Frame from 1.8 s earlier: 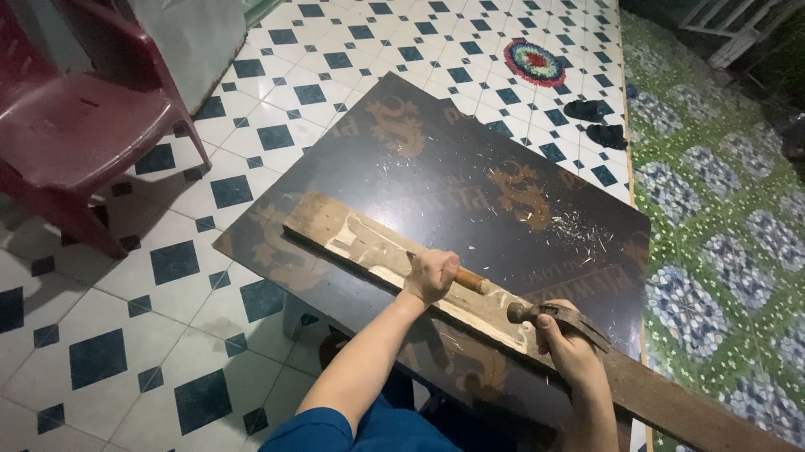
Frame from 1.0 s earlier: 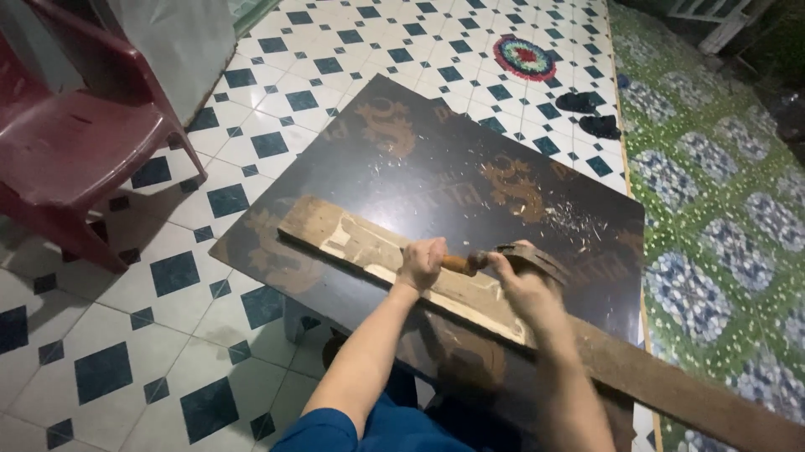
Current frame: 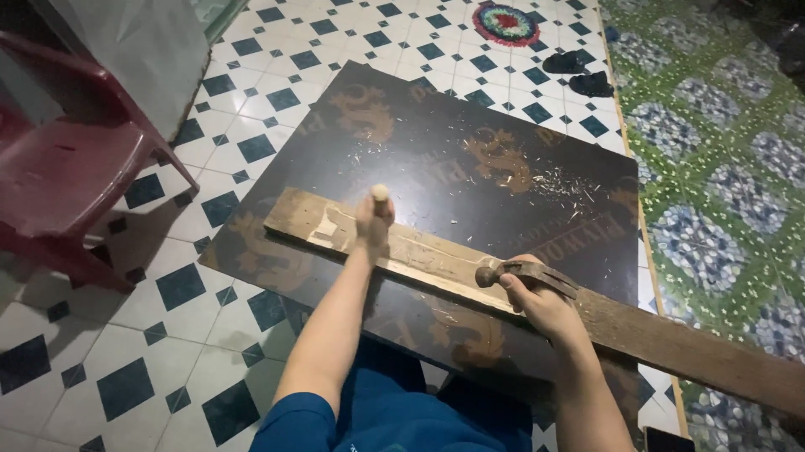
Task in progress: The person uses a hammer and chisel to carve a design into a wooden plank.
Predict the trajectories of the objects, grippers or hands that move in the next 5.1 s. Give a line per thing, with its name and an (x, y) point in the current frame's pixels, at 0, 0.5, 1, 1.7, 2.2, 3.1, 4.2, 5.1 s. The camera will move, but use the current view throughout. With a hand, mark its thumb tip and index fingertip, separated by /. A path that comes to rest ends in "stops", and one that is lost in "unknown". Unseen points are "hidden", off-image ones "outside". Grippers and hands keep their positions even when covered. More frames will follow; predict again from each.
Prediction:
chisel with wooden handle: (379, 208) (423, 229) (421, 223) (467, 244) (463, 259) (440, 232) (434, 224) (432, 222)
claw hammer: (530, 277) (530, 242) (529, 219) (543, 268) (540, 267) (573, 207) (514, 196) (516, 192)
left hand: (369, 179)/(384, 206) (417, 207)/(425, 230) (412, 201)/(423, 227) (472, 230)/(465, 241) (470, 238)/(461, 252) (456, 213)/(440, 243) (427, 207)/(432, 231) (423, 204)/(431, 227)
right hand: (499, 273)/(499, 273) (498, 237)/(501, 225) (505, 208)/(504, 204) (502, 258)/(530, 269) (515, 256)/(532, 282) (548, 199)/(548, 204) (475, 196)/(501, 212) (485, 183)/(501, 197)

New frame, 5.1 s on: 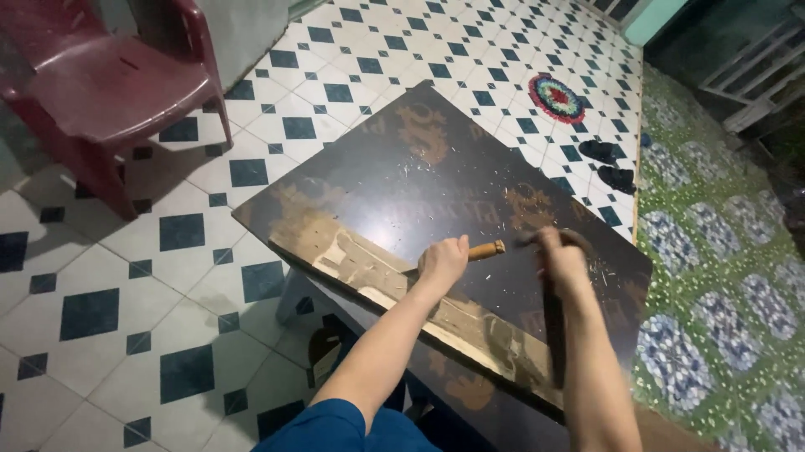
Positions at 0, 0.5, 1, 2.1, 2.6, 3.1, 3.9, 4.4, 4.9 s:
chisel with wooden handle: (463, 256) (465, 256) (459, 253) (456, 244) (481, 284) (436, 317) (444, 304) (444, 306) (464, 311)
claw hammer: (553, 255) (553, 261) (555, 251) (563, 215) (575, 287) (572, 357) (565, 375) (524, 357) (554, 389)
left hand: (461, 236)/(460, 260) (468, 234)/(460, 259) (462, 232)/(455, 256) (454, 227)/(450, 250) (488, 279)/(479, 285) (457, 313)/(435, 317) (465, 301)/(445, 307) (463, 299)/(449, 307) (478, 303)/(464, 312)
right hand: (528, 237)/(535, 255) (535, 246)/(542, 260) (535, 237)/(537, 260) (545, 192)/(546, 209) (554, 276)/(559, 290) (557, 357)/(552, 348) (524, 352)/(518, 373) (493, 357)/(504, 340) (531, 390)/(531, 376)

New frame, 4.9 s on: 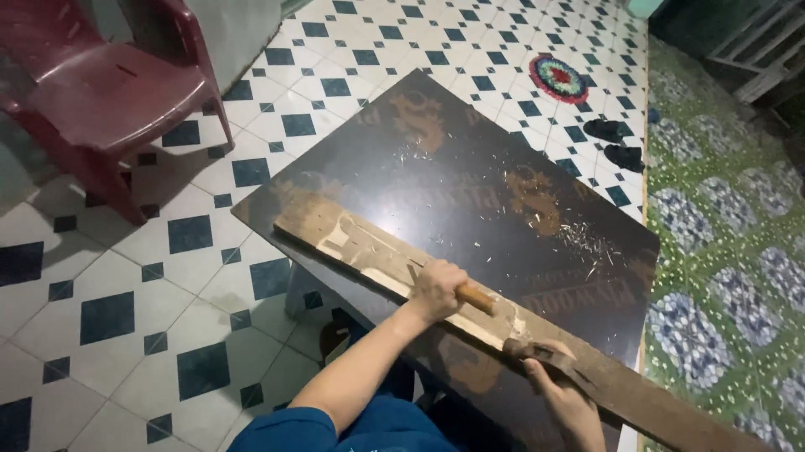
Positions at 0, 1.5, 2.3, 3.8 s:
chisel with wooden handle: (460, 290) (460, 281) (460, 286) (437, 304)
claw hammer: (551, 363) (550, 317) (547, 322) (622, 409)
left hand: (474, 282)/(460, 292) (469, 276)/(460, 280) (458, 286)/(453, 284) (455, 305)/(452, 302)
right hand: (528, 364)/(528, 351) (511, 310)/(525, 312) (512, 324)/(520, 311) (586, 422)/(593, 389)

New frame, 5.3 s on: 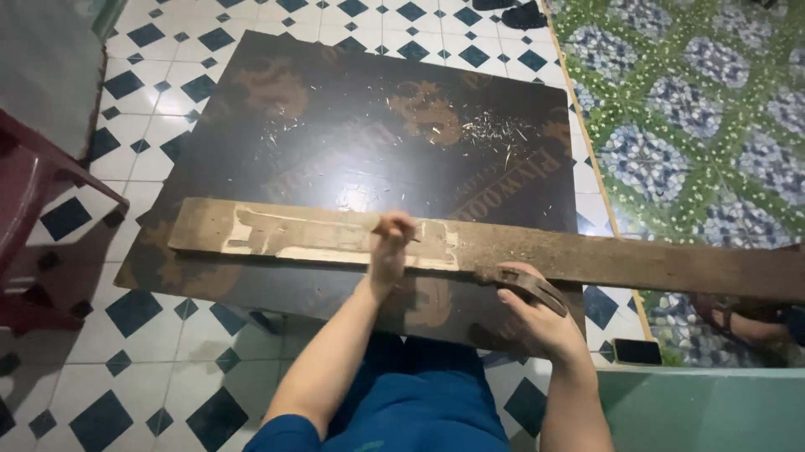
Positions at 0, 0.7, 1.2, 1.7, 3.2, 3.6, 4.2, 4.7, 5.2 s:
chisel with wooden handle: (391, 230) (411, 228) (417, 225) (353, 178) (375, 220) (390, 224) (396, 222) (149, 197) (238, 321)
claw hammer: (523, 285) (496, 240) (504, 226) (509, 241) (566, 282) (532, 252) (491, 208) stops
left hand: (389, 226)/(408, 224) (426, 234)/(418, 227) (431, 232)/(421, 224) (372, 188)/(374, 172) (393, 226)/(383, 214) (404, 220)/(393, 212) (415, 226)/(402, 220) (172, 190)/(153, 190) (233, 315)/(241, 307)
right hand: (499, 290)/(499, 269) (465, 245)/(470, 216) (492, 225)/(496, 213) (490, 246)/(489, 234) (534, 278)/(547, 267) (512, 257)/(528, 260) (475, 207)/(483, 204) stops

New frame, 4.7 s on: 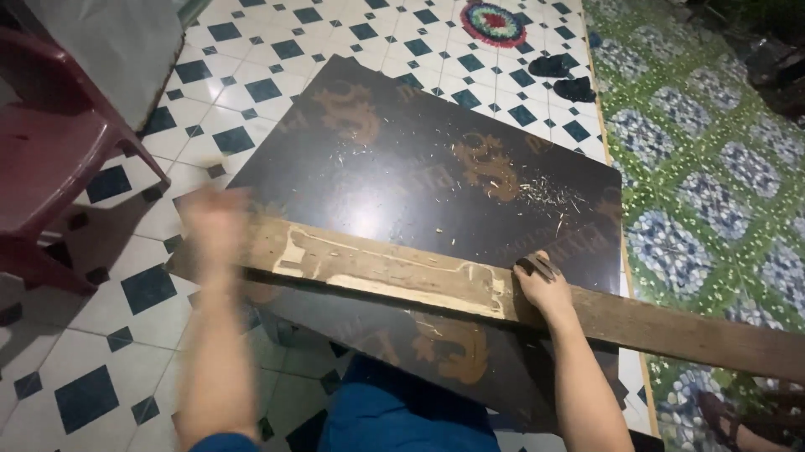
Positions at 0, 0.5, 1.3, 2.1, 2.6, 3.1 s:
chisel with wooden handle: (215, 201) (254, 331) (225, 348) (469, 254) (487, 255) (489, 256)
claw hammer: (538, 269) (538, 272) (545, 266) (584, 271) (590, 239) (578, 236)
long carved wooden plank: (511, 295) (515, 301) (531, 292) stops
left hand: (238, 198)/(219, 194) (252, 324)/(259, 317) (232, 336)/(230, 340) (468, 244)/(476, 257) (496, 262)/(490, 265) (499, 262)/(495, 257)
right hand: (519, 266)/(533, 263) (519, 269)/(533, 266) (526, 268)/(543, 263) (551, 271)/(549, 247) (549, 239)/(554, 218) (539, 237)/(550, 227)

